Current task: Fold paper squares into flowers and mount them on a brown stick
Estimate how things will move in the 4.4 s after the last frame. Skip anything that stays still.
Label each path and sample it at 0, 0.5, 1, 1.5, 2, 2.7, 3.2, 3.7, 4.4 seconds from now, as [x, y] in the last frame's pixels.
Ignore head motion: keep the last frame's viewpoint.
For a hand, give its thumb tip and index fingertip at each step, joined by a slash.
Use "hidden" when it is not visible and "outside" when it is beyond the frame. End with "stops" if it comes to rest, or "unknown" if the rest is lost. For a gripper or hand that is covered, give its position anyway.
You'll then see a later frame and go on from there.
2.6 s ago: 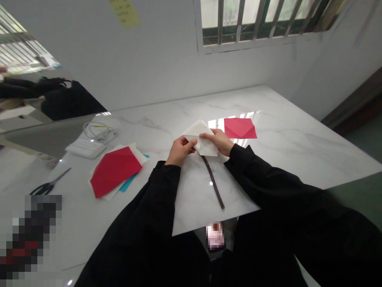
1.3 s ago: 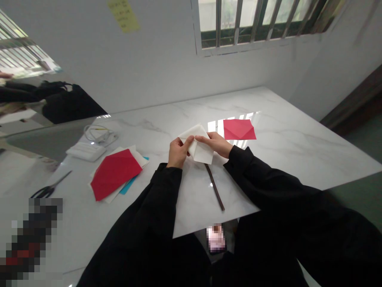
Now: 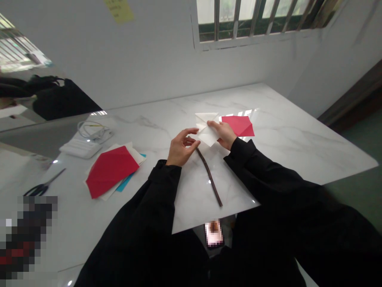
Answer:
folded cream paper: [207, 128] [206, 129] [205, 130] [205, 131] [204, 131] [203, 130] [203, 130] [201, 132] [195, 135]
left hand: [200, 142]/[198, 130] [203, 142]/[201, 136] [204, 144]/[204, 139] [202, 142]/[206, 140] [208, 147]/[210, 144] [202, 140]/[200, 138] [202, 141]/[198, 140] [203, 144]/[202, 142] [197, 139]/[181, 123]

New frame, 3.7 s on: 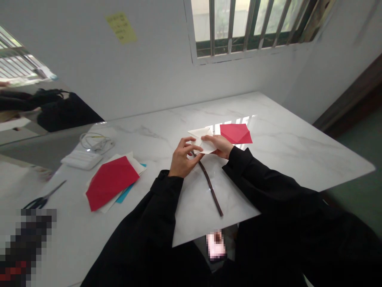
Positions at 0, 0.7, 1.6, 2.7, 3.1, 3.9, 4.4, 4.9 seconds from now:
folded cream paper: [201, 140] [195, 144] [189, 145] [182, 153] [186, 159] [190, 160] [189, 155] [187, 155]
brown stick: [209, 184] [209, 184] [209, 184] [214, 173] [203, 140] stops
left hand: [203, 153]/[202, 150] [198, 148]/[181, 133] [188, 142]/[187, 141] [179, 149]/[177, 146] [184, 154]/[179, 145] [188, 168]/[191, 161] [185, 167]/[185, 167] [183, 164]/[182, 165]
right hand: [200, 138]/[200, 139] [196, 141]/[196, 145] [194, 148]/[193, 143] [203, 159]/[200, 154] [191, 173]/[183, 160] [196, 170]/[191, 162] [197, 164]/[194, 160] [199, 163]/[198, 161]

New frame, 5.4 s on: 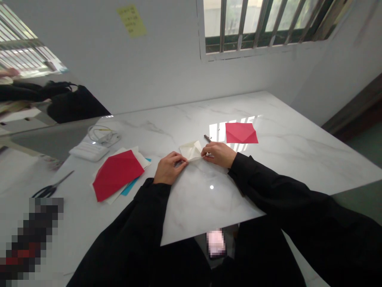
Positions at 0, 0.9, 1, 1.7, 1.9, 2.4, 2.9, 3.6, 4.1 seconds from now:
left hand: [188, 162]/[187, 163] [187, 160]/[184, 162] [187, 160]/[184, 162] [187, 159]/[183, 162] [188, 158]/[183, 164] [186, 160]/[185, 152] [185, 159]/[188, 147] [187, 154]/[184, 147] [189, 149]/[185, 144]
right hand: [205, 157]/[203, 158] [206, 156]/[204, 157] [207, 157]/[204, 157] [204, 156]/[204, 157] [201, 157]/[203, 158] [198, 155]/[197, 152] [196, 154]/[193, 155] [194, 158]/[190, 154] [196, 158]/[190, 153]

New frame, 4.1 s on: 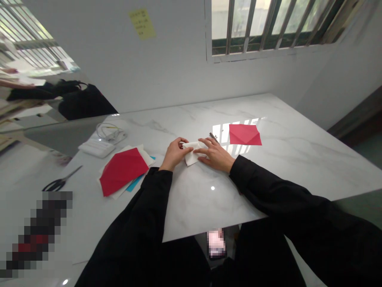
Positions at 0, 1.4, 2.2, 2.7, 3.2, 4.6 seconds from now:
folded cream paper: [192, 152] [191, 139] [192, 138] [192, 139] [192, 139] [199, 143]
left hand: [192, 149]/[189, 144] [192, 139]/[187, 137] [194, 139]/[189, 137] [194, 140]/[189, 137] [194, 140]/[189, 137] [201, 144]/[196, 142]
right hand: [199, 158]/[193, 152] [218, 135]/[218, 133] [217, 135]/[211, 135] [218, 135]/[214, 136] [216, 135]/[216, 137] [210, 136]/[211, 138]

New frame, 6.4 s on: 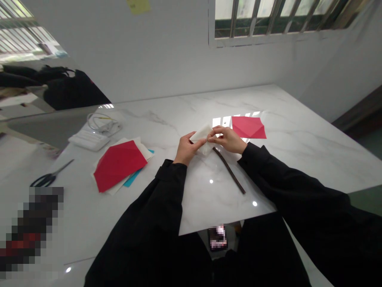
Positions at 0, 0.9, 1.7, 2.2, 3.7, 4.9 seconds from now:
right hand: [208, 139]/[208, 141] [206, 137]/[208, 139] [205, 137]/[212, 127] [206, 137]/[211, 135] stops

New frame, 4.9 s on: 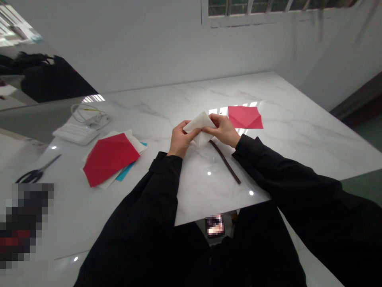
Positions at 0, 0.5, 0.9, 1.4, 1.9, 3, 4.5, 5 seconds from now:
folded cream paper: [201, 128] [201, 127] [201, 127] [200, 127] [202, 125] [213, 109] [212, 123] [214, 123]
brown stick: [225, 160] [225, 160] [225, 160] [225, 160] [225, 160] [223, 143] [203, 170] [203, 172]
left hand: [202, 129]/[196, 126] [202, 129]/[195, 126] [202, 129]/[196, 125] [202, 128]/[196, 125] [195, 120]/[193, 123] [194, 124]/[192, 122] [204, 123]/[205, 116] [206, 124]/[209, 118]
right hand: [201, 128]/[203, 126] [199, 129]/[203, 126] [200, 128]/[201, 127] [200, 128]/[200, 127] [202, 125]/[202, 123] [212, 109]/[213, 109] [211, 120]/[208, 123] [211, 122]/[211, 125]

